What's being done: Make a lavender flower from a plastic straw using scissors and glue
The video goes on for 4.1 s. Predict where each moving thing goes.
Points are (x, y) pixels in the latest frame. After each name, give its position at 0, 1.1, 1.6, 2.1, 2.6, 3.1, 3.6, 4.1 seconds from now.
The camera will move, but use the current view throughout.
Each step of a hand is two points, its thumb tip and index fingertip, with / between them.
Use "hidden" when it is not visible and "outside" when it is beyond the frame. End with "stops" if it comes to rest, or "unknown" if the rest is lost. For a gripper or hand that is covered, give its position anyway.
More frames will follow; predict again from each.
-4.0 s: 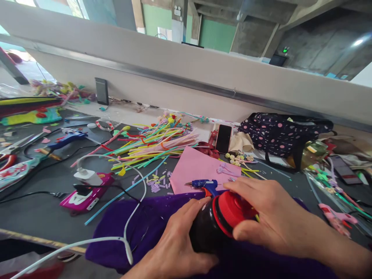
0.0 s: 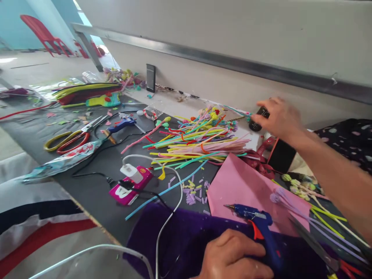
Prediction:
left hand: outside/(272, 276) outside outside outside outside outside outside outside
right hand: (252, 118)/(256, 107) (171, 186)/(170, 188) (197, 188)/(192, 188) (279, 227)/(274, 227) outside (317, 221)/(309, 219) (301, 211)/(301, 207) (296, 202)/(297, 199)

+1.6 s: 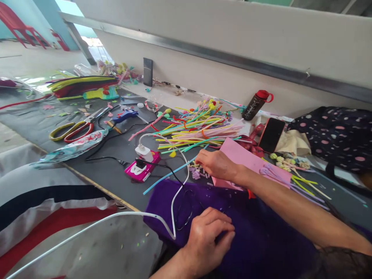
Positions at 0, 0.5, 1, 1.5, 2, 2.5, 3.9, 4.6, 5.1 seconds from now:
long pale lavender stem: hidden hidden hidden hidden hidden hidden hidden (253, 78) (225, 199)
left hand: (231, 232)/(237, 232) (235, 236)/(241, 238) (271, 245)/(279, 247) (280, 213)/(288, 215) (291, 238)/(287, 234) (293, 240)/(285, 234) (275, 223)/(267, 223) (273, 216)/(274, 217) (262, 199)/(273, 215)
right hand: (202, 162)/(198, 163) (266, 180)/(263, 181) (296, 225)/(291, 225) (295, 181)/(290, 182) (284, 179)/(285, 177) (280, 171)/(281, 170) (222, 117)/(224, 113) (282, 84)/(273, 87) (291, 233)/(282, 235)

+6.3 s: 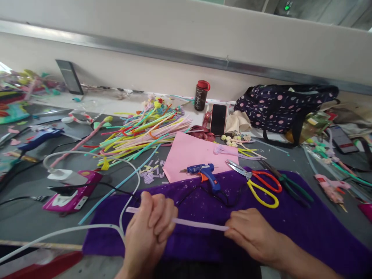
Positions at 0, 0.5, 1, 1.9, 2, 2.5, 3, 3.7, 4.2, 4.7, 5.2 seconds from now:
long pale lavender stem: (186, 222) (197, 228) (199, 251) (187, 225) (188, 226) (186, 209) (183, 208) (182, 212) (181, 208) (180, 200) (177, 206)
left hand: (156, 193)/(160, 229) (157, 183)/(157, 211) (195, 200)/(182, 231) (194, 230)/(202, 222) (203, 203)/(210, 202) (209, 168)/(210, 171) (204, 166)/(203, 169) (204, 167)/(206, 172) (204, 164)/(204, 170) (203, 166)/(200, 171) (204, 196)/(200, 197)
right hand: (225, 233)/(225, 237) (245, 252)/(254, 266) (234, 221)/(226, 219) (219, 170)/(220, 174) (216, 172)/(215, 176) (220, 172)/(218, 177) (207, 169)/(200, 166) (209, 169)/(200, 167) (205, 168)/(202, 162) (207, 171)/(200, 168) (210, 199)/(203, 193)

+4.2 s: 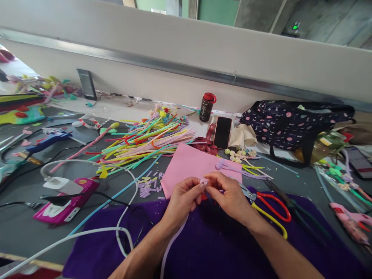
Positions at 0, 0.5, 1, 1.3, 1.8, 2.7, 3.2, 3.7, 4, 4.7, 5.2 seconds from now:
long pale lavender stem: (177, 234) (175, 226) (171, 238) (170, 250) (177, 242) (188, 240) (186, 254) (181, 262) (181, 253) (180, 248) (172, 246)
left hand: (205, 183)/(205, 189) (205, 187)/(201, 191) (203, 227)/(199, 226) (204, 248)/(204, 247) (218, 209)/(214, 210) (212, 207)/(209, 209) (213, 213)/(214, 218) (218, 210)/(217, 222) (216, 203)/(214, 207) (212, 195)/(206, 200) (208, 206)/(209, 210)
right hand: (207, 188)/(203, 180) (208, 193)/(201, 189) (209, 233)/(202, 226) (208, 260)/(205, 253) (217, 205)/(218, 210) (214, 213)/(212, 206) (219, 222)/(213, 211) (217, 214)/(219, 213) (214, 201)/(220, 204) (210, 191)/(215, 198) (212, 199)/(213, 206)

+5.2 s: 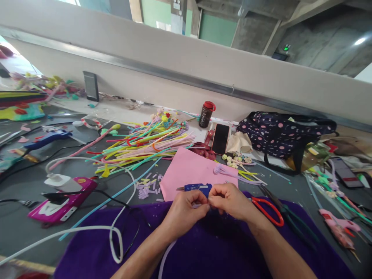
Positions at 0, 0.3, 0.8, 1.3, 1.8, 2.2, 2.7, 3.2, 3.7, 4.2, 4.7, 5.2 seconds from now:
long pale lavender stem: (171, 246) (163, 245) (176, 237) (175, 239) (170, 243) (173, 238) (176, 236) (170, 242) (163, 244) (167, 248) outside outside
left hand: (207, 207)/(208, 211) (207, 215)/(204, 220) (203, 192)/(199, 196) (203, 191)/(199, 198) (201, 191)/(201, 194) (205, 196)/(203, 200) (207, 205)/(201, 206) (201, 196)/(199, 199) (204, 198)/(199, 203) (209, 213)/(208, 214) (208, 203)/(205, 210) (208, 200)/(205, 205)
right hand: (211, 201)/(212, 207) (207, 209)/(209, 214) (203, 193)/(205, 202) (204, 198)/(204, 204) (204, 193)/(204, 190) (207, 195)/(205, 197) (203, 200)/(202, 203) (203, 195)/(203, 199) (201, 197)/(201, 200) (207, 210)/(205, 212) (209, 203)/(206, 208) (207, 196)/(208, 202)

